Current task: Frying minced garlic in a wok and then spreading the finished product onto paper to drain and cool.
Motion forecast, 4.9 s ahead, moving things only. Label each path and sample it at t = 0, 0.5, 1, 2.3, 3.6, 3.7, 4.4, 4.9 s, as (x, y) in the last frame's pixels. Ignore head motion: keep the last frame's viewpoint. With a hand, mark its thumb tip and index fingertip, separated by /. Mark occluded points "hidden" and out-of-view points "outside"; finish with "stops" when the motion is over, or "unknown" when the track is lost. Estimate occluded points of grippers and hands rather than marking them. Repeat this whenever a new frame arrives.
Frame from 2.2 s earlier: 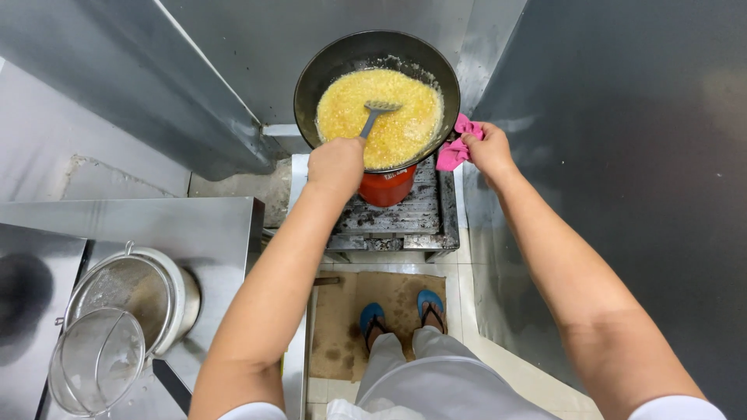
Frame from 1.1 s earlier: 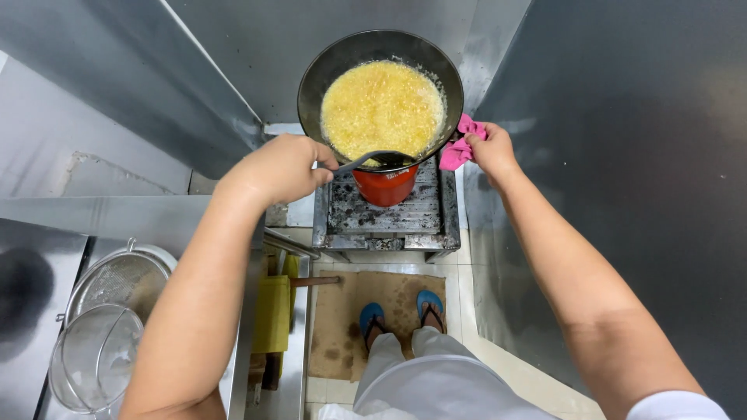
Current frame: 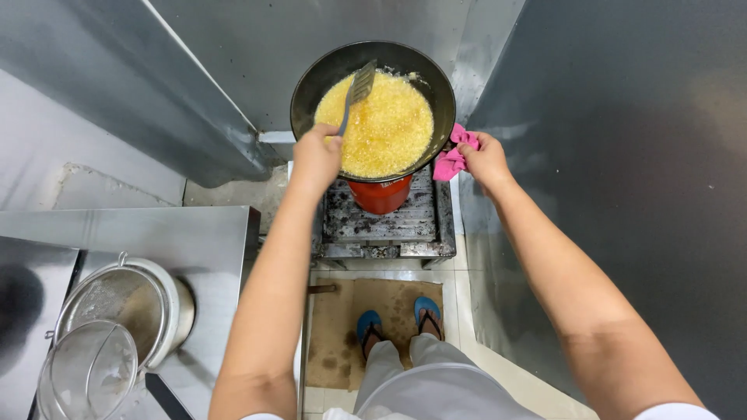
gray slotted spatula: (349, 103) (295, 107) (353, 83) (342, 176) (343, 150) (338, 157) (324, 168) (339, 123)
left hand: (338, 138)/(340, 133) (285, 142)/(287, 141) (337, 111)/(336, 113) (308, 211)/(314, 214) (310, 191)/(319, 188) (305, 197)/(314, 195) (289, 203)/(294, 202) (311, 165)/(319, 160)

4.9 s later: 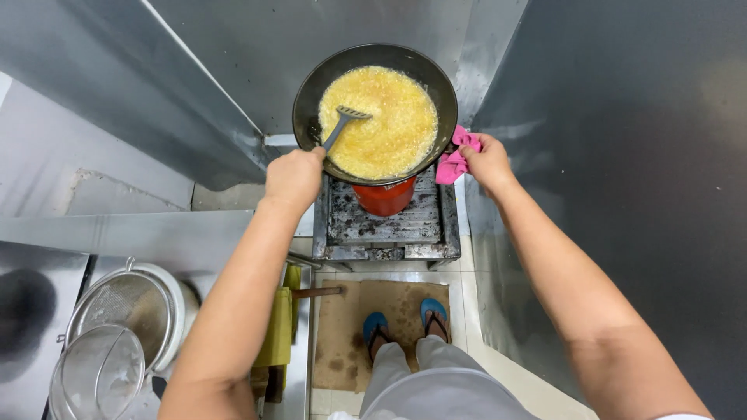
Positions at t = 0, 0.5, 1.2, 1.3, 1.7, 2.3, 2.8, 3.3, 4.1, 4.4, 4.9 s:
gray slotted spatula: (340, 126) (370, 129) (330, 162) (329, 163) (362, 163) (373, 116) (383, 144) (348, 172) (364, 136) (366, 116) (339, 148)
left hand: (312, 168)/(320, 162) (347, 171)/(352, 170) (294, 184)/(300, 192) (289, 189)/(290, 195) (332, 199)/(335, 198) (355, 154)/(358, 150) (360, 185)/(363, 181) (316, 202)/(319, 198) (336, 175)/(341, 169) (338, 157)/(346, 148) (308, 181)/(314, 191)

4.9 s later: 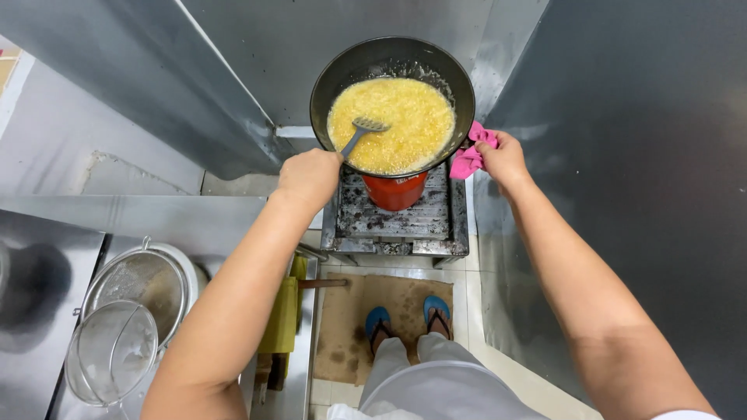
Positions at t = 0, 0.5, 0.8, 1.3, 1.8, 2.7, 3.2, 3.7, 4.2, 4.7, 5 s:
gray slotted spatula: (357, 136) (346, 153) (354, 164) (375, 118) (389, 124) (349, 159) (367, 145) (368, 147) (379, 154) (387, 147) (375, 157)
pink cloth: (470, 153) (470, 152) (471, 152) (469, 154) (470, 153) (472, 152) (472, 153) (473, 153) (473, 154) (472, 153) (492, 153)
left hand: (325, 168)/(330, 178) (311, 181)/(314, 181) (320, 193)/(327, 190) (348, 159)/(354, 156) (361, 164)/(367, 164) (306, 182)/(311, 181) (342, 191)/(348, 183) (353, 194)/(356, 193) (367, 198)/(370, 200) (374, 193)/(375, 194) (365, 201)/(366, 203)
right hand: (475, 141)/(476, 136) (475, 141)/(476, 137) (475, 141)/(476, 137) (475, 143)/(476, 137) (474, 142)/(474, 137) (477, 141)/(477, 138) (477, 143)/(478, 138) (476, 141)/(478, 137) (477, 142)/(480, 136) (477, 142)/(485, 133) (505, 140)/(512, 133)

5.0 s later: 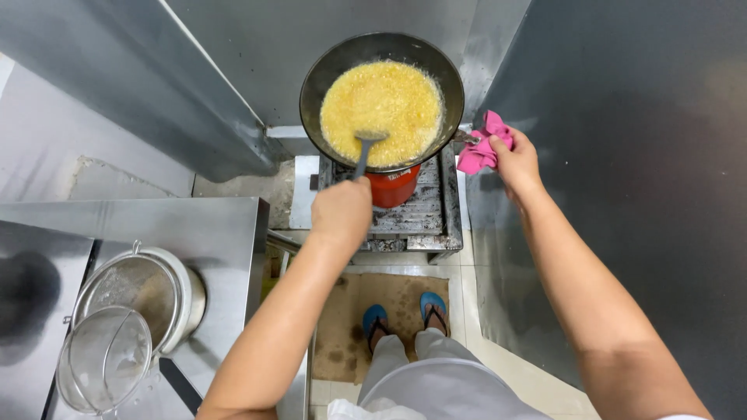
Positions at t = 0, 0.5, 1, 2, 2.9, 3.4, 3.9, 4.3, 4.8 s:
gray slotted spatula: (365, 152) (377, 150) (383, 142) (369, 130) (368, 127) (359, 132) (348, 108) (328, 107) (316, 159)
pink cloth: (482, 146) (503, 245) (509, 328) (497, 369) (497, 371) (500, 366) (501, 366) (495, 356) (501, 362)
left hand: (356, 197)/(358, 198) (362, 197)/(365, 194) (353, 188)/(369, 168) (344, 176)/(356, 160) (342, 173)/(356, 152) (344, 179)/(351, 170) (323, 135)/(330, 136) (294, 134)/(300, 132) (257, 170)/(277, 177)
right hand: (494, 132)/(501, 125) (511, 238)/(515, 235) (518, 321)/(517, 316) (504, 358)/(505, 360) (505, 360)/(508, 361) (506, 356)/(509, 354) (507, 355)/(512, 353) (501, 347)/(504, 344) (506, 351)/(509, 349)

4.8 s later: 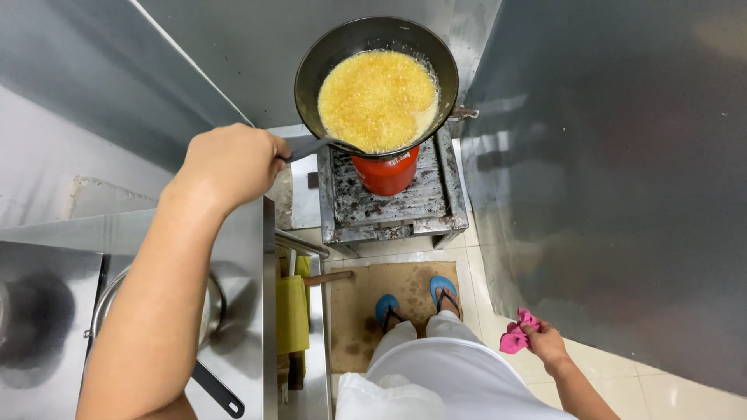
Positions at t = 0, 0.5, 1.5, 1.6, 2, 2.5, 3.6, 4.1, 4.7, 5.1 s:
gray slotted spatula: (321, 144) (338, 127) (371, 105) (370, 112) (349, 136) (336, 124) (319, 104) (324, 114) (338, 132) (367, 179)
pink cloth: (518, 333) (519, 337) (523, 343) (523, 342) (520, 339) (517, 340) (515, 347) (513, 351) (543, 331) (548, 314)
left hand: (265, 159)/(284, 166) (301, 157)/(309, 154) (338, 149)/(350, 143) (345, 151)/(347, 151) (299, 165)/(326, 160) (303, 165)/(307, 157) (317, 183)/(314, 163) (322, 188)/(319, 169) (346, 194)/(342, 179) (362, 235)/(364, 214)
right hand: (522, 321)/(525, 320) (523, 327)/(527, 326) (527, 331)/(531, 329) (527, 329)/(531, 328) (524, 327)/(529, 326) (521, 328)/(527, 326) (520, 335)/(526, 334) (520, 342)/(523, 340) (548, 322)/(547, 316) (549, 303)/(551, 302)

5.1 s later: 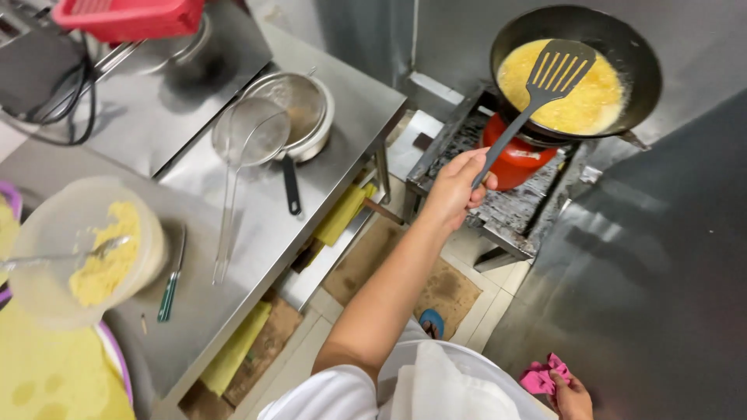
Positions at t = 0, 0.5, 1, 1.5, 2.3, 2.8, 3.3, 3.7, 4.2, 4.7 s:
gray slotted spatula: (523, 117) (327, 135) (293, 144) (284, 143) (284, 143) (284, 143) hidden hidden hidden hidden
pink cloth: (543, 376) (532, 354) (506, 353) (471, 344) (424, 311) (312, 314) (170, 324) (137, 338) stops
left hand: (482, 156)/(490, 149) (318, 186)/(326, 173) (301, 163)/(301, 157) (228, 276)/(209, 260) (191, 381)/(187, 375) (207, 392)/(191, 371) outside outside outside outside
right hand: (552, 367)/(553, 369) (536, 343)/(539, 345) (508, 343)/(520, 350) (470, 334)/(482, 342) (421, 302)/(432, 303) (314, 307)/(314, 295) (175, 318)/(165, 291) (122, 354)/(102, 334) outside outside

